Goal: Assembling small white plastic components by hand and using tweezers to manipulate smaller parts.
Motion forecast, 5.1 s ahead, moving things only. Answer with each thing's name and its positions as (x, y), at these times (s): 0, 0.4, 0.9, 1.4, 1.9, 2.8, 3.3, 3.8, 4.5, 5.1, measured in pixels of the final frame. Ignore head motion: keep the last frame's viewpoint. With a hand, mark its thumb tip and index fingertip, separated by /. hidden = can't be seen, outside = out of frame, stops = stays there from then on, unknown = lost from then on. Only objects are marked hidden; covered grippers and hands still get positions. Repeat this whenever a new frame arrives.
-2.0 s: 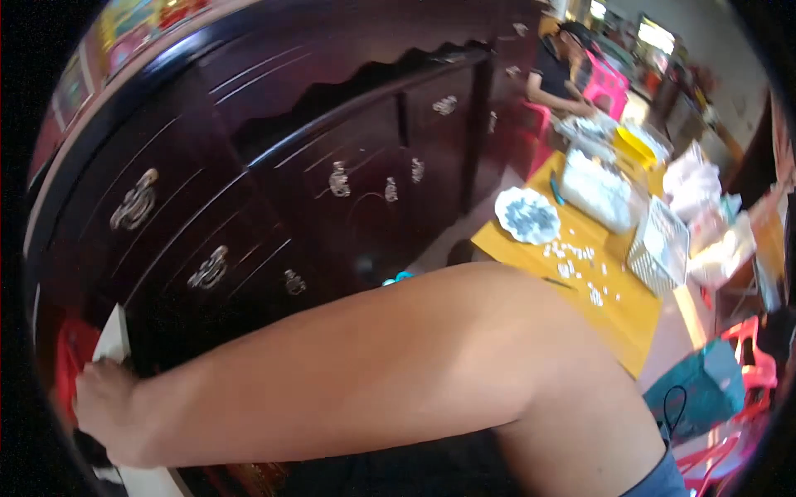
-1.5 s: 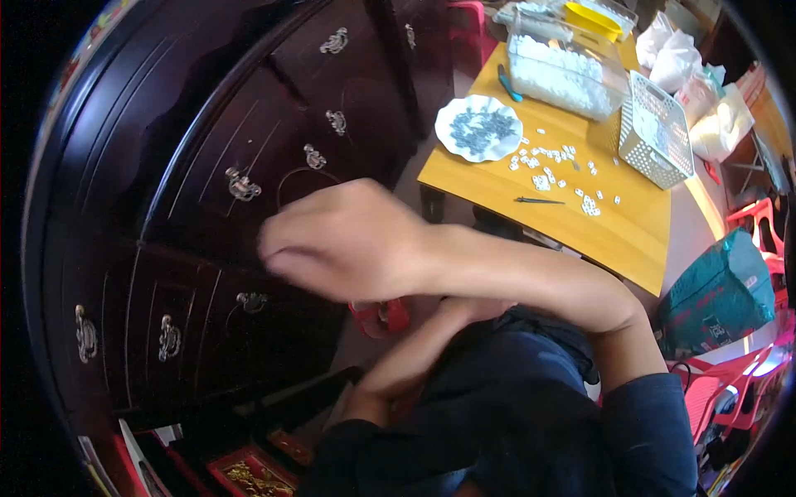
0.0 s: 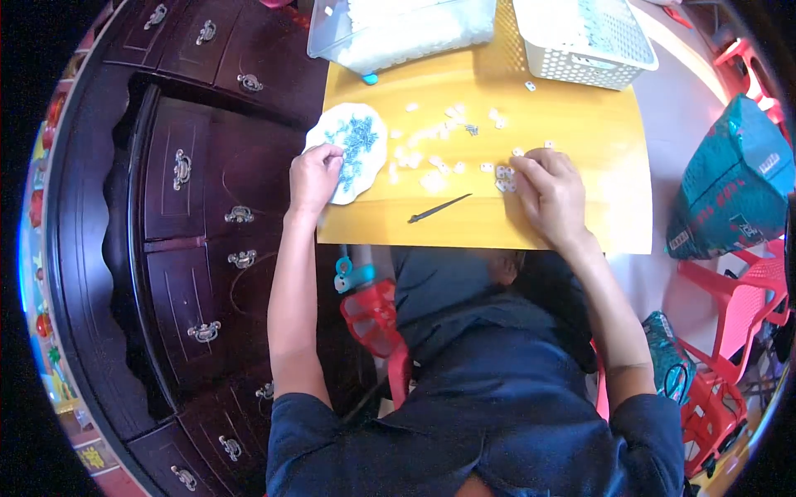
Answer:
handful of white plastic parts: hidden hidden hidden hidden hidden outside (521, 112) (539, 131) (507, 134) (507, 134)
pinch of small metal springs: hidden (357, 133) (474, 132) (463, 147) stops
left hand: (337, 158)/(338, 153) (353, 139)/(356, 134) (467, 144)/(469, 143) (379, 75)/(382, 67) (408, 35)/(387, 23) outside (539, 116)/(528, 112) (547, 132)/(536, 118) (470, 151)/(483, 141) (402, 192)/(405, 181)
right hand: (522, 176)/(519, 164) (498, 183)/(495, 177) (524, 193)/(529, 175) (515, 174)/(517, 166) (519, 174)/(521, 171) (519, 169)/(518, 166) (602, 156)/(598, 140) (576, 121)/(570, 109) (528, 89)/(521, 84) (574, 121)/(559, 110)

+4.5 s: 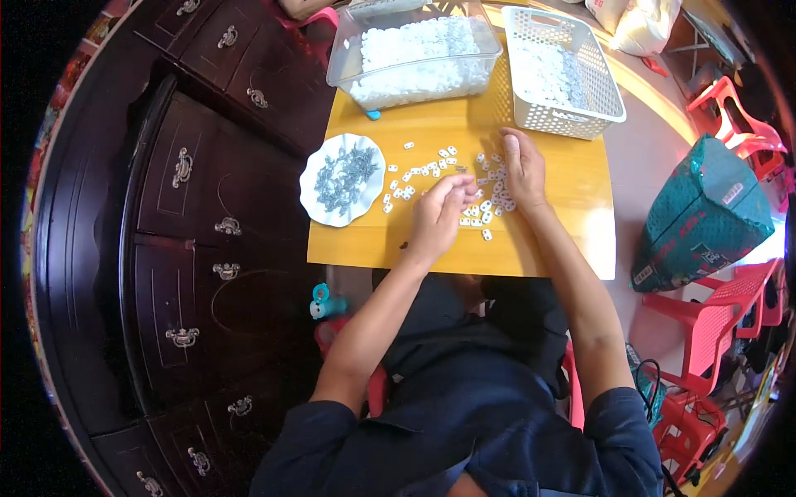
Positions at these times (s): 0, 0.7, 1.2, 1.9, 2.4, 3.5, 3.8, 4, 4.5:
handful of white plastic parts: hidden hidden hidden (407, 80) (404, 37) (474, 133) (477, 137) (467, 135) (468, 139)
left hand: (458, 187)/(469, 180) (395, 219)/(398, 210) (390, 58)/(383, 39) (423, 90)/(419, 83) (423, 43)/(410, 46) (480, 144)/(476, 126) (482, 149)/(477, 124) (473, 137)/(470, 116) (425, 139)/(436, 123)
right hand: (511, 137)/(506, 132) (549, 166)/(537, 156) (482, 238)/(486, 223) (476, 228)/(483, 225) (477, 226)/(485, 226) (481, 221)/(485, 219) (482, 224)/(486, 222) (483, 221)/(486, 221) (516, 227)/(520, 225)

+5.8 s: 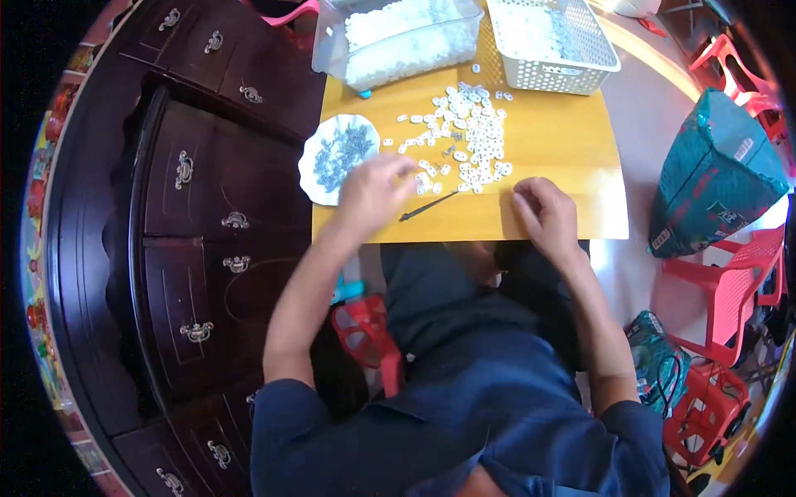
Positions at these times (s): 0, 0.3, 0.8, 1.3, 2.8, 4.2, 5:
black tweezers: (429, 205) (429, 205) (426, 197) (406, 223) stops
small white plastic insert: hidden hidden (465, 188) (467, 185) (489, 286) (482, 279) (483, 281)
left hand: (410, 176)/(407, 165) (421, 215)/(418, 208) (419, 210)/(417, 200) (456, 195)/(451, 192) (482, 296)/(481, 291) (472, 279)/(473, 278) (470, 278)/(473, 277)
right hand: (517, 197)/(521, 192) (487, 198)/(492, 191) (484, 189)/(488, 185) (474, 190)/(479, 183) (487, 278)/(488, 286) (489, 275)/(480, 277) (487, 280)/(481, 278)

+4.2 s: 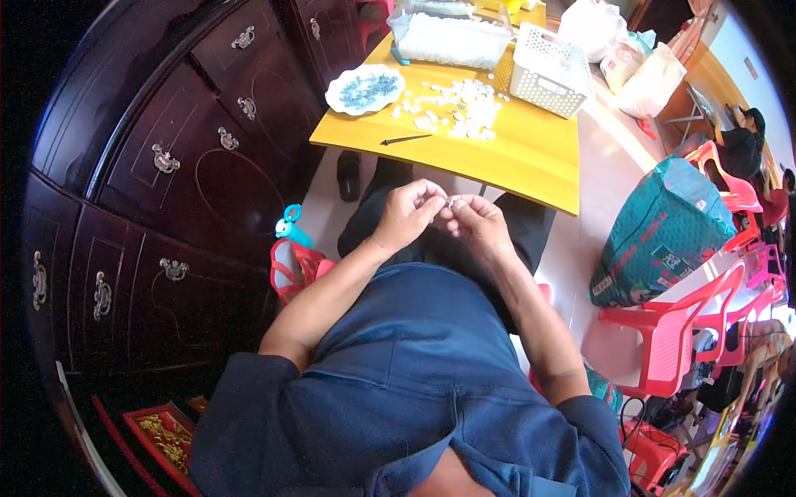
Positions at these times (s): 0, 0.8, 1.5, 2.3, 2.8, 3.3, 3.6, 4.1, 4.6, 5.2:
small white plastic insert: (450, 203) (451, 203) (452, 203) (461, 192) (477, 185) (480, 183) (481, 184) (472, 188) stops
white oval plastic shell: hidden hidden hidden hidden hidden hidden (461, 142) (461, 180) (462, 184) (466, 191)
left hand: (442, 199)/(443, 201) (441, 198)/(442, 201) (444, 203)/(446, 206) (440, 174)/(439, 164) (464, 138)/(468, 131) (467, 147)/(464, 144) (465, 151)/(463, 146) (460, 182)/(462, 177) (461, 185)/(466, 179) (462, 191)/(468, 186)
right hand: (458, 200)/(448, 203) (455, 202)/(450, 203) (453, 204)/(448, 207) (463, 192)/(459, 195) (481, 185)/(475, 188) (484, 184)/(478, 187) (483, 184)/(478, 188) (476, 190)/(470, 191) (473, 191)/(469, 192) (469, 194)/(462, 197)

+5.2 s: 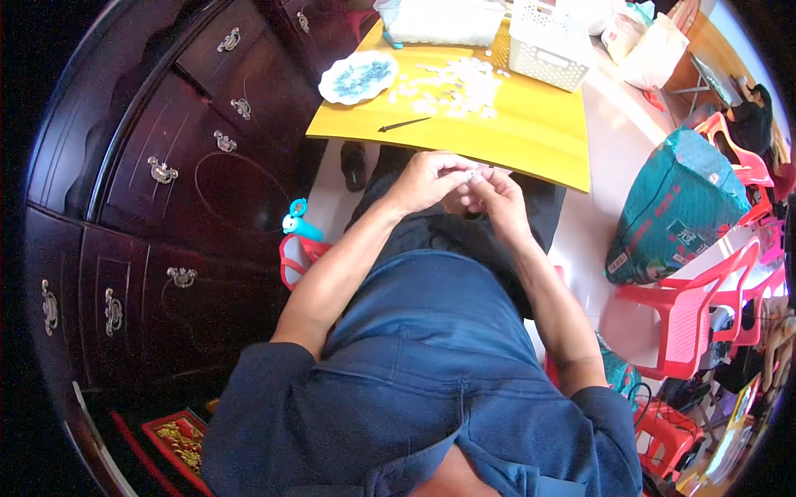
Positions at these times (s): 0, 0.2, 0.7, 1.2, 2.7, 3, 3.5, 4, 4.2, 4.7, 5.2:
black tweezers: (404, 123) (404, 123) (404, 123) (404, 123) (404, 123) (404, 123) (404, 123) (404, 123) (412, 123) (460, 117) (457, 118)
small white plastic insert: (475, 173) (475, 175) (468, 181) (468, 182) (471, 179) (471, 178) (465, 153) (459, 131) stops
white oval plastic shell: (470, 173) (467, 175) (468, 177) (465, 180) (476, 170) (479, 169) (482, 172) (498, 184) (493, 182) (481, 142) (476, 141)
left hand: (466, 173)/(472, 167) (471, 186)/(477, 161) (472, 187)/(474, 170) (469, 186)/(473, 173) (470, 181)/(466, 187) (469, 178)/(467, 183) (455, 138)/(445, 141) (411, 136)/(404, 127) (401, 133)/(397, 129) (445, 146)/(445, 141) (444, 150)/(445, 145)
right hand: (474, 177)/(467, 179) (475, 175)/(469, 180) (481, 172)/(469, 179) (476, 178)/(469, 188) (483, 172)/(473, 171) (486, 171)/(477, 170) (488, 173)/(479, 173) (505, 183)/(496, 186) (503, 179)/(493, 182) (490, 144)/(480, 143) (485, 144)/(473, 143)

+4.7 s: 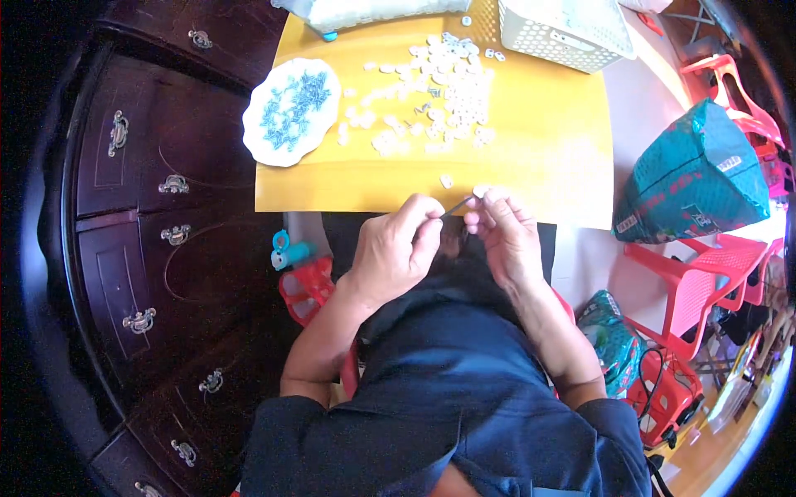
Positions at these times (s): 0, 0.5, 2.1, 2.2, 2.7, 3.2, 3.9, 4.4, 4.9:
black tweezers: (453, 209) (449, 205) (383, 175) stops
small white plastic insert: (446, 181) (446, 181) (446, 181) (446, 181) (446, 181) (446, 181) (446, 177) (462, 193) (472, 207)
white oval plastic shell: (480, 191) (472, 188) (442, 214) (441, 214) (429, 168) stops
left hand: (434, 221)/(434, 215) (433, 216)/(433, 208) (449, 227)/(452, 204) (448, 225)/(451, 206) (428, 187)/(429, 176) (442, 224)/(445, 212) (419, 214)/(420, 209) (429, 204)/(429, 200) (454, 205)/(454, 202)
right hand: (493, 196)/(478, 191) (485, 193)/(469, 188) (453, 214)/(455, 220) (452, 215)/(454, 221) (471, 207)/(471, 213) (450, 212)/(451, 223) (454, 182)/(463, 178) (469, 199)/(473, 195) (477, 207)/(474, 201)

